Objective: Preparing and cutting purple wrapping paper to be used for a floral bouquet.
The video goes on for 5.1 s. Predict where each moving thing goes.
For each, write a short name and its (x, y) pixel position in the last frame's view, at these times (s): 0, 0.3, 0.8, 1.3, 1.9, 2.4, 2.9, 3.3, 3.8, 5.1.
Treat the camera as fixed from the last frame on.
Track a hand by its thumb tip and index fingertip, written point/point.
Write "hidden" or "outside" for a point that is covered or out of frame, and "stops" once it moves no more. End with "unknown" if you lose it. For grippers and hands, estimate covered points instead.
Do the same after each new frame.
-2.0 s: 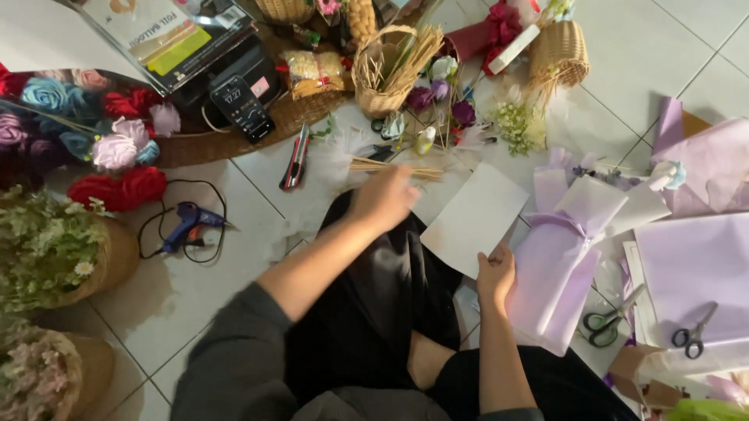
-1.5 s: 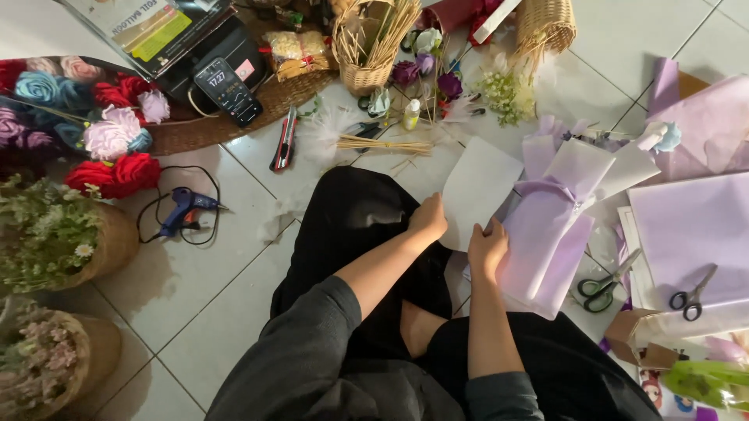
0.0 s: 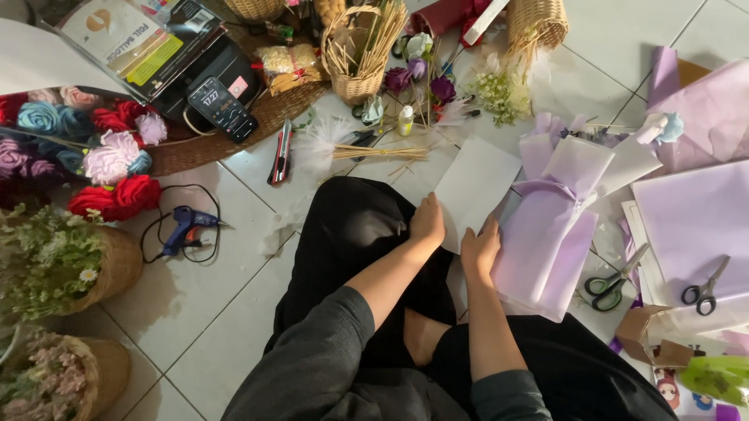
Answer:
left hand: (437, 223)/(432, 198) (444, 210)/(441, 189) (449, 192)/(447, 199) (438, 215)/(441, 202) (455, 216)/(449, 205) (445, 192)/(438, 184) (448, 190)/(449, 169) (455, 196)/(460, 171) (461, 191)/(462, 185) (460, 160)/(471, 141)
right hand: (472, 231)/(492, 217) (487, 227)/(503, 215) (475, 224)/(488, 207) (476, 235)/(488, 214) (478, 225)/(481, 211) (480, 210)/(499, 202) (480, 199)/(493, 200) (476, 200)/(489, 184) (473, 196)/(484, 185) (490, 188)/(503, 172)

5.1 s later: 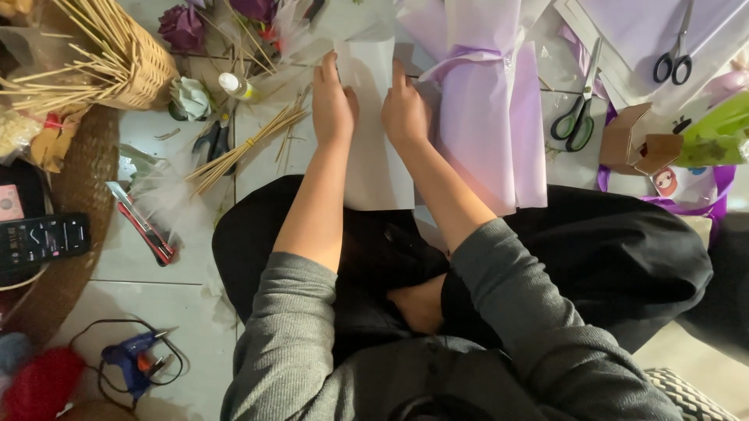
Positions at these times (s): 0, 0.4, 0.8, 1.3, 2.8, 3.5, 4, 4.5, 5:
small white and lilac wrapping paper sheet: (371, 124) (374, 127) (384, 125) (376, 120) (372, 119) (374, 116) (376, 113) (379, 102) (379, 106)
left hand: (339, 88)/(334, 54) (334, 87)/(328, 67) (351, 108)/(334, 73) (332, 106)/(328, 78) (357, 95)/(362, 58) (362, 89)/(364, 49) (361, 86)/(358, 46) (361, 76)/(353, 35) (358, 77)/(353, 42)
right hand: (395, 94)/(397, 63) (396, 84)/(407, 59) (401, 88)/(407, 53) (402, 91)/(395, 58) (385, 83)/(374, 55) (399, 122)/(396, 77) (418, 170)/(401, 136) (423, 180)/(411, 139) (376, 176)/(385, 195)

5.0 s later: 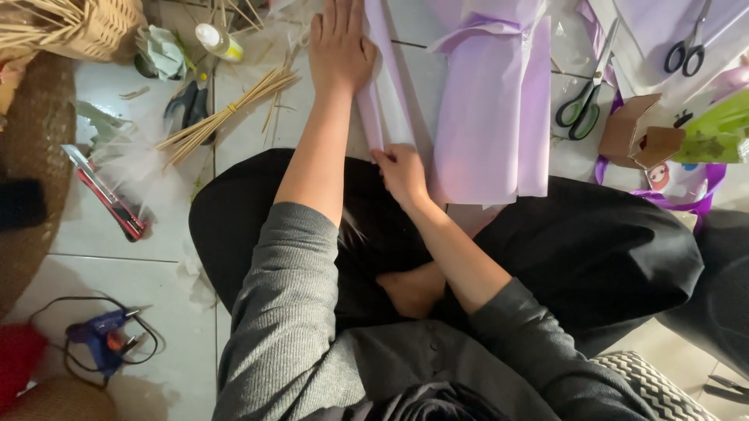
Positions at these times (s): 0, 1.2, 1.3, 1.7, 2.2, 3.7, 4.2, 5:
small white and lilac wrapping paper sheet: (383, 72) (381, 82) (382, 79) (380, 81) (380, 80) (380, 83) (375, 88) (378, 90)
left hand: (361, 37)/outside (374, 31)/outside (375, 30)/outside (380, 28)/outside (379, 30)/(361, 0) (373, 30)/(365, 23) unknown
right hand: (375, 150)/(384, 171) (400, 128)/(421, 115) (402, 132)/(413, 123) (416, 142)/(404, 128) (416, 155)/(415, 169) (375, 146)/(382, 144) (359, 157)/(364, 170) (364, 184)/(388, 146)

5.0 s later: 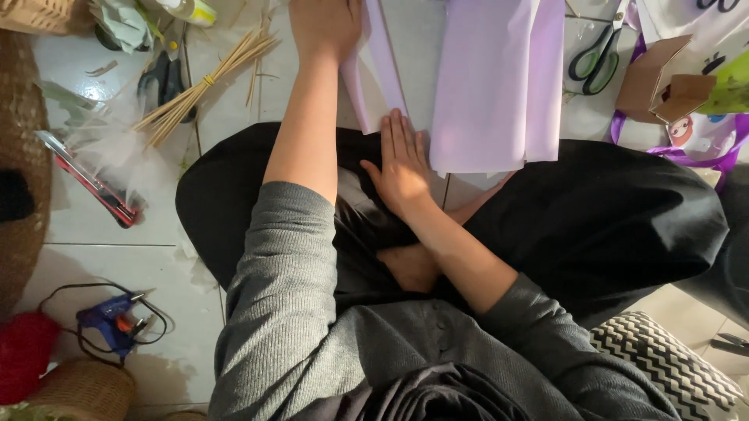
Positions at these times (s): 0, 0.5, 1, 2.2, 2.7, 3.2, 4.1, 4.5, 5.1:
small white and lilac wrapping paper sheet: (371, 56) (368, 58) (365, 59) (364, 57) (364, 57) (348, 49) (354, 54) stops
right hand: (362, 162)/(386, 119) (407, 145)/(402, 108) (398, 54)/(369, 10) unknown

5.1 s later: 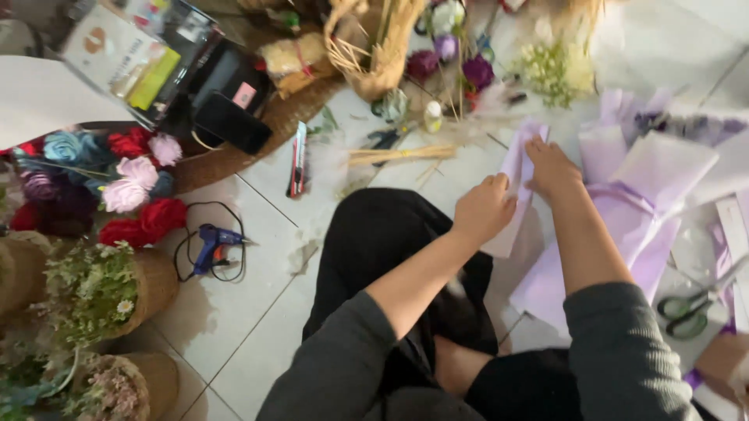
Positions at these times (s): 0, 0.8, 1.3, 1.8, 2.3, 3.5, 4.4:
left hand: (514, 207)/(503, 197) (486, 211)/(485, 204) (483, 210)/(482, 208) (482, 216)/(480, 216) (477, 232)/(478, 226) (482, 214)/(481, 199) (481, 227)/(480, 219)

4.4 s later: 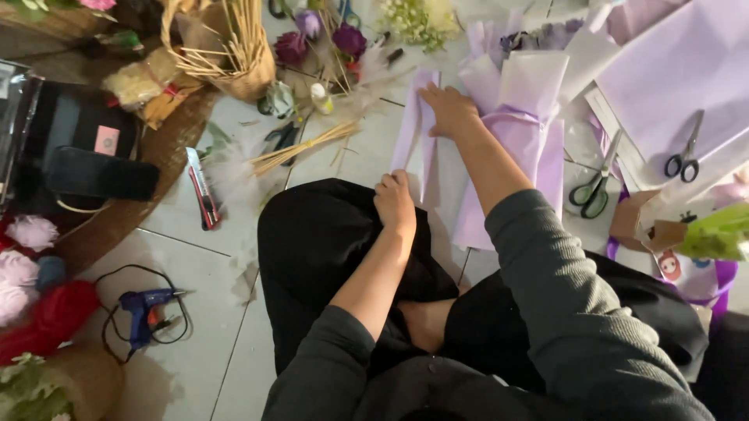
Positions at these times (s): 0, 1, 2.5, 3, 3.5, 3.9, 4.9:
left hand: (397, 187)/(394, 180) (416, 194)/(412, 204) (405, 160)/(435, 139) (407, 178)/(431, 159) (399, 191)/(426, 175) (396, 192)/(423, 178) (413, 141)/(417, 105)

